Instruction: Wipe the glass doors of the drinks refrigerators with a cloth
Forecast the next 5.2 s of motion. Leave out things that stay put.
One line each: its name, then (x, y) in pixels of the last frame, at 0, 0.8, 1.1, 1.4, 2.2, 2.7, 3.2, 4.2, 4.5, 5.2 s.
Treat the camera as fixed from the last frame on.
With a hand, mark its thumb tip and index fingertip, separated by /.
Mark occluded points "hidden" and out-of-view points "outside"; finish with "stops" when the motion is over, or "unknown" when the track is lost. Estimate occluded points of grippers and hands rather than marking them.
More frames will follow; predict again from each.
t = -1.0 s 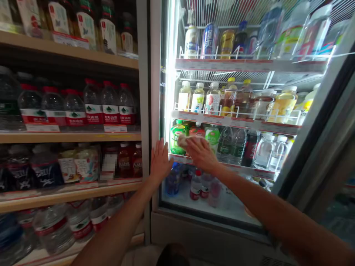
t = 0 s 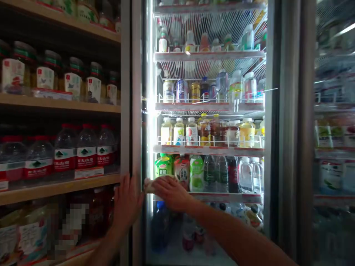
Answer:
small beige cloth: (149, 185) (250, 106) (228, 67) (262, 28) outside outside (213, 16) (213, 24) (213, 26) (228, 12)
left hand: (140, 189)/(133, 173) (187, 126)/(180, 112) (190, 70)/(177, 57) (185, 57)/(174, 41) (184, 20)/outside (192, 26)/(187, 4) (198, 17)/outside (220, 19)/(224, 5) (215, 24)/(215, 22) (218, 26)/(225, 11)
right hand: (162, 186)/(151, 179) (245, 118)/(246, 106) (229, 81)/(227, 70) (245, 51)/(248, 40) (242, 13)/outside (238, 18)/(238, 9) (222, 27)/(219, 12) unknown

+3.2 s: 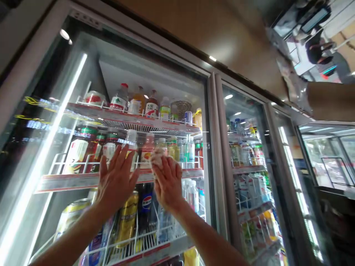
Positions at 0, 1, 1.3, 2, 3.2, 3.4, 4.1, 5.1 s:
small beige cloth: (158, 158) (156, 178) (156, 184) (173, 166) (67, 156) (157, 201) (165, 176) (144, 197)
left hand: (137, 169)/(136, 149) (165, 173)/(169, 160) (158, 183)/(159, 178) (163, 179)/(170, 166) (103, 181)/(99, 161) (141, 210)/(152, 192) (156, 195)/(164, 177) (141, 218)/(146, 196)

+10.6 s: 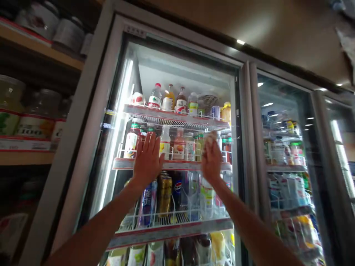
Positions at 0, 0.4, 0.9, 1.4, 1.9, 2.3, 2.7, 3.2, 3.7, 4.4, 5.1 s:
small beige cloth: (210, 141) (221, 139) (194, 138) (187, 135) (203, 133) (202, 137) (141, 117) (131, 115) (126, 115) (214, 133) (137, 114)
left hand: (162, 153)/(160, 136) (173, 155)/(174, 139) (169, 153)/(170, 138) (168, 156)/(169, 140) (180, 153)/(184, 140) (209, 149)/(206, 135) (152, 130)/(147, 119) (154, 132)/(152, 121) (149, 131)/(145, 119) (212, 142)/(212, 134) (159, 132)/(155, 119)
right hand: (197, 159)/(200, 144) (211, 155)/(213, 142) (200, 152)/(199, 141) (191, 149)/(189, 137) (192, 152)/(192, 139) (216, 162)/(215, 151) (211, 162)/(213, 151) (213, 162)/(213, 151) (212, 162)/(213, 151) (219, 162)/(223, 150) (212, 161)/(215, 148)

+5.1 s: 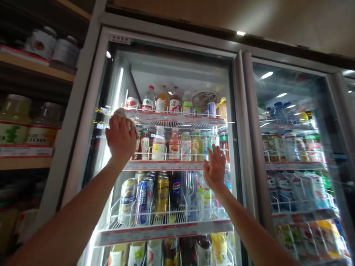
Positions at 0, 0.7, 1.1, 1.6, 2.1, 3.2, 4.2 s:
small beige cloth: (122, 118) (169, 161) (115, 150) (133, 143) (115, 167) outside (247, 233)
left hand: (146, 134)/(143, 122) (165, 173)/(168, 160) (131, 165)/(126, 151) (148, 160)/(143, 147) (136, 177)/(131, 164) outside/(113, 253) outside
right hand: (204, 161)/(206, 147) (196, 164)/(198, 151) (196, 165)/(198, 152) (199, 165)/(199, 152) (204, 179)/(207, 165) (198, 254)/(198, 235) (235, 238)/(239, 221)

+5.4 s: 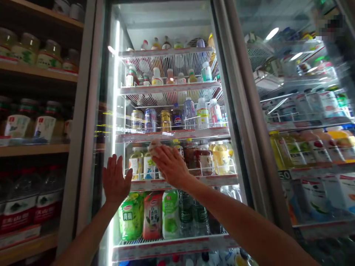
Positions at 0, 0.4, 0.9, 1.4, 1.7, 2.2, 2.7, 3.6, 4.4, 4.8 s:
small beige cloth: (155, 149) (158, 145) (165, 157) (177, 150) (184, 157) (175, 170) (182, 171) (165, 194) (117, 234) (93, 248)
left hand: (131, 169)/(121, 156) (131, 169)/(121, 156) (134, 168)/(122, 155) (131, 181)/(126, 165) (158, 187)/(153, 171) (157, 190)/(154, 173) (156, 192)/(152, 176) (141, 217)/(140, 199) (102, 246)/(101, 223) (86, 255)/(84, 231)
right hand: (164, 162)/(158, 151) (163, 164)/(157, 153) (176, 170)/(170, 158) (178, 169)/(176, 156) (194, 171)/(192, 158) (185, 187)/(179, 173) (189, 193)/(183, 179) (173, 213)/(164, 198) (133, 237)/(118, 229) (113, 245)/(95, 239)

